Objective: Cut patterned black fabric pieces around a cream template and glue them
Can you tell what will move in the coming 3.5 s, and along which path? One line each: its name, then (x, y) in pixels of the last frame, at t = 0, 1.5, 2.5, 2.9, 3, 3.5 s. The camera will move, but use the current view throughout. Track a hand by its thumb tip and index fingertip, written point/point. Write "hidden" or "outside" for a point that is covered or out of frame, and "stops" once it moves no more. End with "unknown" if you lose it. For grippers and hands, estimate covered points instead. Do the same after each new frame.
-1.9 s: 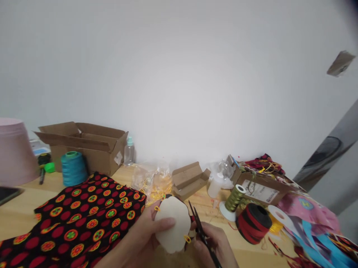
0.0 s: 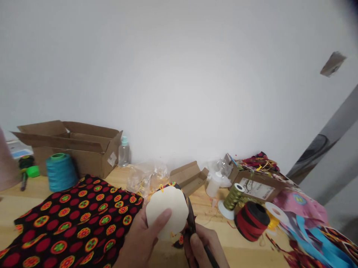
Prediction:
cream template clipped to patterned black fabric: (167, 213) (168, 215) (173, 220) (172, 220) (172, 220) (170, 221)
black scissors: (195, 232) (198, 232) (200, 234) (201, 234) stops
left hand: (170, 208)/(169, 200) (172, 210)/(172, 201) (178, 216)/(176, 205) (177, 216)/(175, 205) (176, 215)/(175, 204) (175, 218)/(175, 203)
right hand: (192, 237)/(176, 234) (198, 245)/(182, 234) (193, 236)/(181, 240) (190, 234)/(188, 244) (190, 236)/(191, 246) (193, 245)/(200, 253)

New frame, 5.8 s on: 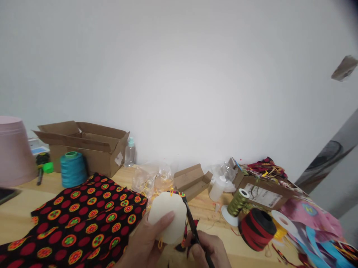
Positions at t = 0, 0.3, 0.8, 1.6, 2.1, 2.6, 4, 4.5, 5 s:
cream template clipped to patterned black fabric: (167, 217) (167, 217) (166, 216) (168, 219) (167, 218) (167, 220) (175, 226) stops
black scissors: (196, 236) (198, 238) (197, 238) (200, 238) (201, 237) (201, 238) (203, 242) stops
left hand: (175, 211)/(176, 204) (175, 211)/(174, 195) (175, 210)/(178, 203) (177, 214)/(178, 207) (176, 212)/(175, 202) (176, 213)/(177, 203) (184, 222)/(185, 215) stops
right hand: (192, 242)/(185, 256) (193, 247)/(191, 258) (190, 243)/(184, 252) (198, 247)/(190, 254) (198, 252)/(191, 254) (193, 256)/(194, 256) (203, 246)/(183, 255) (203, 242)/(186, 253) (202, 245)/(189, 251)

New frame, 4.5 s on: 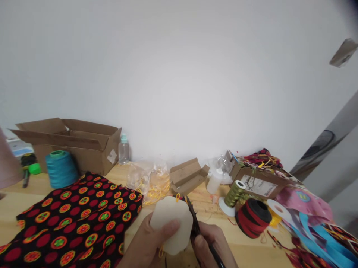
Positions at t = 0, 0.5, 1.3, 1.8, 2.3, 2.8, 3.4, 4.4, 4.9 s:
left hand: (183, 218)/(182, 210) (181, 219)/(181, 212) (180, 221)/(179, 212) (180, 219)/(180, 211) (180, 221)/(179, 214) (180, 218)/(178, 209) (180, 220)/(178, 210) (177, 226)/(178, 215) (173, 227)/(170, 209)

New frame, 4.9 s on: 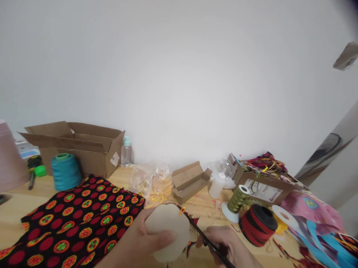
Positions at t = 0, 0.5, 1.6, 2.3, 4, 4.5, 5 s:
cream template clipped to patterned black fabric: (168, 232) (168, 235) (170, 238) (168, 237) (170, 240) (171, 241) (169, 238)
black scissors: (206, 240) (207, 243) (208, 245) (206, 246) hidden (202, 248) (207, 247)
left hand: (176, 233)/(173, 214) (178, 235)/(175, 216) (179, 241)/(180, 221) (179, 241)/(180, 222) (178, 246)/(181, 225) (179, 248)/(181, 229) (176, 244)/(179, 214)

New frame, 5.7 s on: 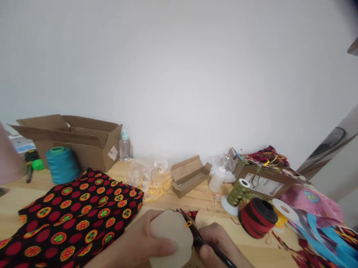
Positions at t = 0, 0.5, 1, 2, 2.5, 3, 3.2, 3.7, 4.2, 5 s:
cream template clipped to patterned black fabric: (171, 239) (170, 240) (171, 240) (169, 229) (161, 217) (161, 219) (161, 219) (161, 220) (161, 221) (161, 212)
black scissors: (204, 241) (204, 242) (202, 242) (211, 236) (196, 229) (198, 233) (199, 233) (200, 234) (201, 234) (206, 227)
left hand: (177, 252)/(182, 230) (177, 252)/(184, 231) (178, 252)/(183, 231) (176, 234)/(178, 212) (168, 215)/(170, 202) (168, 218)/(170, 205) (169, 216)/(169, 203) (170, 216)/(169, 204) (171, 218)/(170, 205) (169, 210)/(162, 198)

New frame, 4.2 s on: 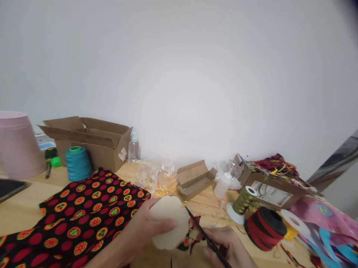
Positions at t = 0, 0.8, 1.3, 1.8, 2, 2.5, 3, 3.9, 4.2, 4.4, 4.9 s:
cream template clipped to patterned black fabric: (169, 223) (169, 214) (172, 219) (183, 246) (183, 247) (183, 249) (185, 249) (188, 243) (191, 233) (185, 220) (188, 229)
black scissors: (208, 239) (212, 233) (214, 242) (224, 250) stops
left hand: (179, 220)/(177, 208) (177, 213)/(170, 200) (180, 219)/(180, 219) (189, 247)/(193, 255) (188, 252)/(193, 262) (187, 253)/(200, 256) (185, 252)/(205, 254) (189, 246)/(201, 240) (180, 211)/(185, 194) (186, 221)/(190, 204) (194, 234)/(193, 214)
right hand: (203, 249)/(198, 249) (222, 246)/(209, 233) (225, 244)/(215, 237) (194, 252)/(185, 245) (197, 255)/(186, 251) (193, 256)/(187, 252) (198, 251)/(193, 257) (199, 242)/(196, 243) (210, 240)/(203, 247) (216, 226)/(213, 219) (206, 228)/(204, 244)

